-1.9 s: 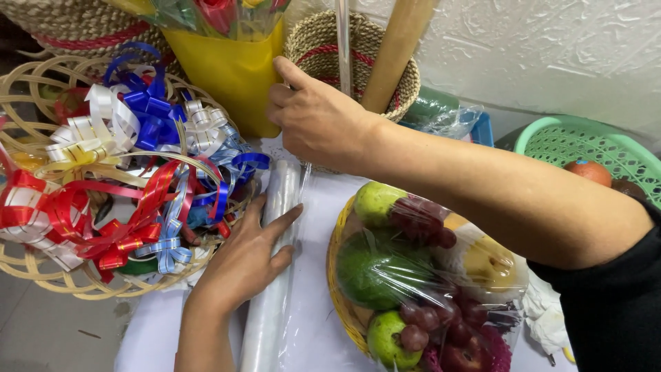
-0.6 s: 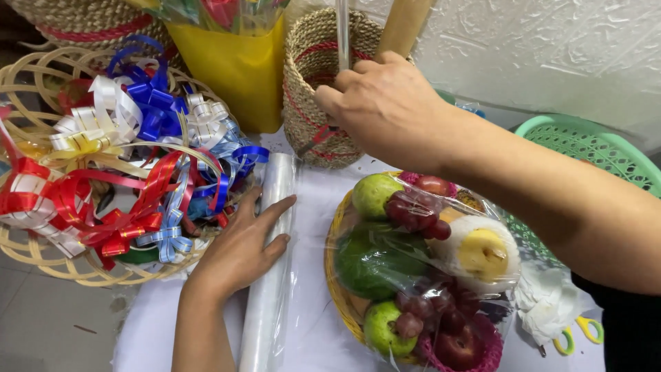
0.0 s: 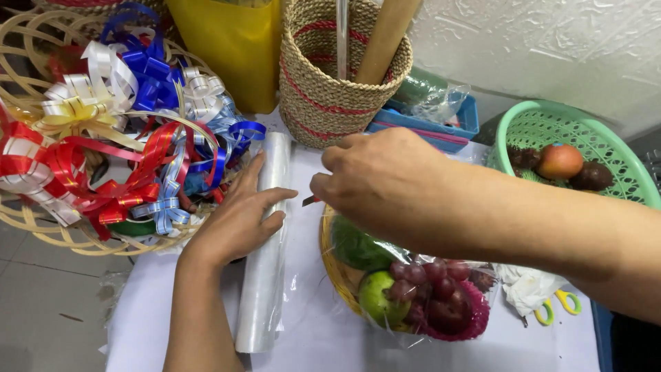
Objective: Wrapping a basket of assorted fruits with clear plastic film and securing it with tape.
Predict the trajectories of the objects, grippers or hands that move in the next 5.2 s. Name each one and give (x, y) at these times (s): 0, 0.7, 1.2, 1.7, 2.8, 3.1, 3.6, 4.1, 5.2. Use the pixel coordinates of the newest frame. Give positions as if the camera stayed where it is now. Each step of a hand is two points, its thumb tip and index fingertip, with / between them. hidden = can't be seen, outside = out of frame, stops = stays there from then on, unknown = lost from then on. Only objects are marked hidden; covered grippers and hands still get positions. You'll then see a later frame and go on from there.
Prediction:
red utility knife: (313, 198) hidden hidden hidden hidden hidden (293, 266) hidden (297, 264)
left hand: (275, 216)/(295, 194) (299, 211)/(279, 161) (292, 232)/(302, 202) (294, 230)/(304, 224) (287, 230)/(308, 210) (290, 230)/(309, 206) (273, 218)/(311, 204) (277, 218)/(285, 227) (274, 216)/(306, 200)
right hand: (336, 200)/(342, 198) (298, 230)/(299, 242) (303, 247)/(300, 249) (294, 265)/(294, 274) (299, 250)/(299, 251) (294, 274)/(289, 284) (284, 314)/(291, 309) (307, 250)/(309, 267) (289, 311)/(300, 310)

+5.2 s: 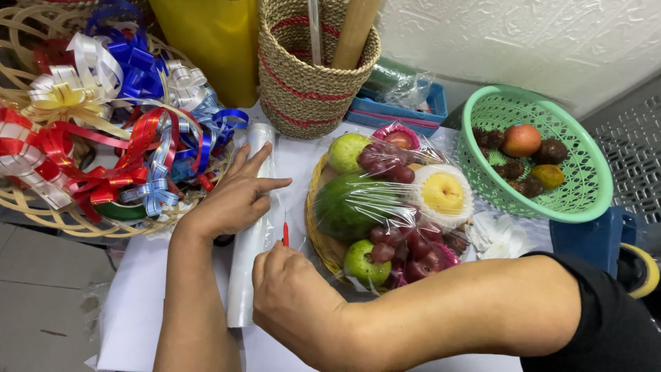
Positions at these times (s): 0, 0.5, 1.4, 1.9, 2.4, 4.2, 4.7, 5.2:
red utility knife: (285, 236) (293, 279) (290, 240) (288, 260) (286, 285) hidden hidden (326, 365)
left hand: (261, 199)/(291, 183) (262, 200)/(289, 182) (261, 201)/(288, 181) (265, 199)/(286, 182) (263, 200)/(287, 181) (266, 201)/(287, 184) (266, 198)/(286, 183) (264, 203)/(284, 166)

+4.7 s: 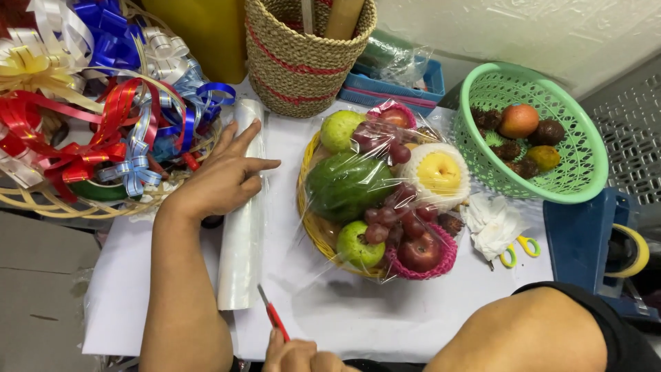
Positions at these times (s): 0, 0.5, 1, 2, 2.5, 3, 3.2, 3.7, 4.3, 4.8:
red utility knife: hidden (314, 351) (531, 236) (467, 246) (467, 246) (467, 246) (467, 246) (467, 246) hidden hidden
roll of clear plastic film: (242, 206) (241, 210) (244, 214) outside outside outside outside outside stops
left hand: (253, 182)/(275, 166) (251, 187)/(272, 148) (274, 192)/(257, 140) outside unknown

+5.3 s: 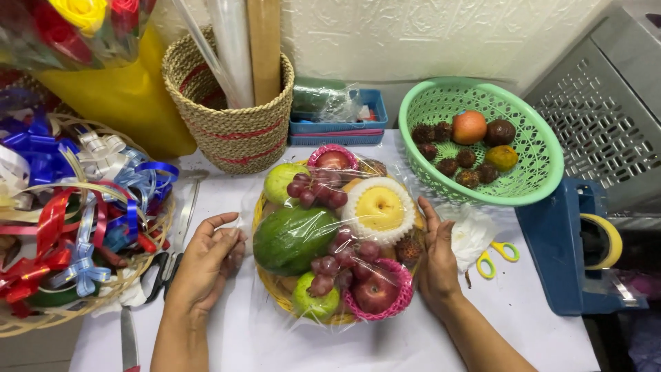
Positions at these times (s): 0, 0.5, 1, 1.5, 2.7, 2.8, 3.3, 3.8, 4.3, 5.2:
left hand: (235, 231)/(234, 217) (233, 230)/(221, 217) (246, 227)/(238, 218) (247, 231)/(245, 223) (250, 230)/(254, 232) (250, 230)/(254, 231) (251, 233)/(256, 227) (255, 236)/(248, 225) (216, 236)/(230, 225) (250, 249)/(255, 251)
right hand: (452, 221)/(421, 197) (456, 222)/(420, 197) (452, 224)/(419, 199) (452, 226)/(418, 199) (450, 225)/(422, 200) (448, 225)/(422, 199) (441, 226)/(423, 198) (451, 221)/(432, 201) (460, 230)/(446, 203) (452, 234)/(430, 208)

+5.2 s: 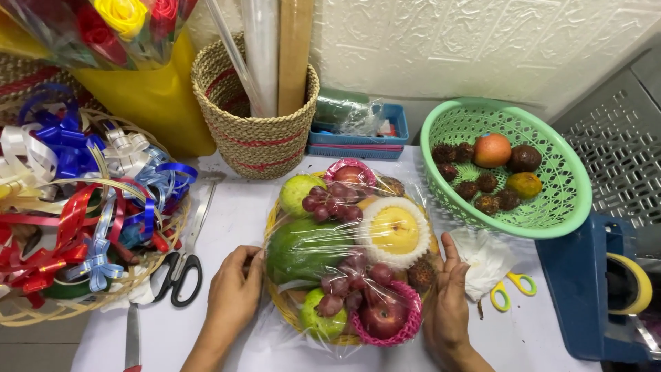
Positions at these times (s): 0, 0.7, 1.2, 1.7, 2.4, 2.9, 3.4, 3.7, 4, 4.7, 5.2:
yellow wicker basket of assorted fruit: (351, 254) (348, 254) (344, 255) (318, 258) (309, 251) (309, 250) (309, 249) (309, 246) (327, 234) stops
sheet of clear plastic film: (347, 253) (346, 253) (342, 254) (316, 258) (308, 251) (308, 250) (309, 249) (309, 246) (328, 234) stops
left hand: (260, 255)/(264, 256) (260, 272)/(259, 236) (250, 291)/(254, 254) (259, 368)/(246, 311) (247, 363)/(247, 317) (207, 309)/(199, 280) (205, 280)/(214, 260) (208, 283)/(218, 261) (246, 299)/(249, 273) (239, 205)/(252, 231) (246, 200)/(247, 208)
right hand: (469, 261)/(446, 231) (468, 265)/(440, 230) (466, 254)/(432, 219) (433, 199)/(389, 181) (404, 164)/(360, 159) (425, 175)/(385, 167) (441, 272)/(404, 244) (443, 267)/(399, 234) (456, 233)/(405, 207) (458, 220)/(411, 197) (458, 222)/(417, 199)

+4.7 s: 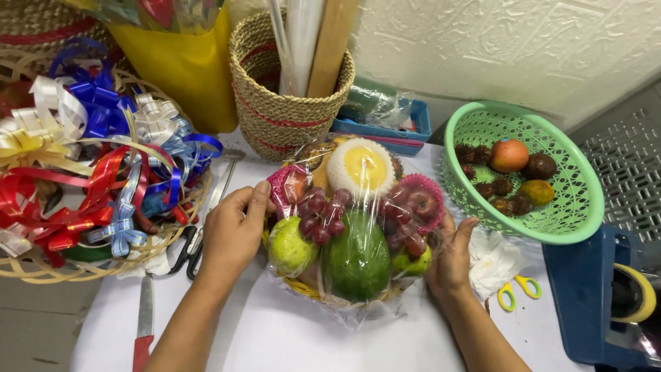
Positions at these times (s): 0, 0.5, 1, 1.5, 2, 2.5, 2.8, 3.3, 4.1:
yellow wicker basket of assorted fruit: (351, 220) (350, 220) (350, 220) (350, 220) (350, 220) (350, 220) (348, 221) (337, 230) (325, 223)
sheet of clear plastic film: (349, 220) (346, 220) (346, 219) (348, 220) (347, 219) (344, 219) (345, 221) (334, 230) (322, 224)
left hand: (266, 184)/(274, 212) (270, 181)/(270, 189) (258, 174)/(258, 179) (272, 182)/(272, 183) (266, 177)/(265, 177) (238, 213)/(236, 205) (235, 193)/(260, 189) (216, 238)/(253, 217) (243, 300)/(229, 261)
right hand: (480, 219)/(431, 193) (477, 222)/(434, 196) (464, 225)/(435, 229) (446, 228)/(437, 238) (452, 229)/(442, 236) (469, 257)/(443, 251) (477, 243)/(438, 221) (476, 230)/(414, 204) (442, 157)/(376, 153)

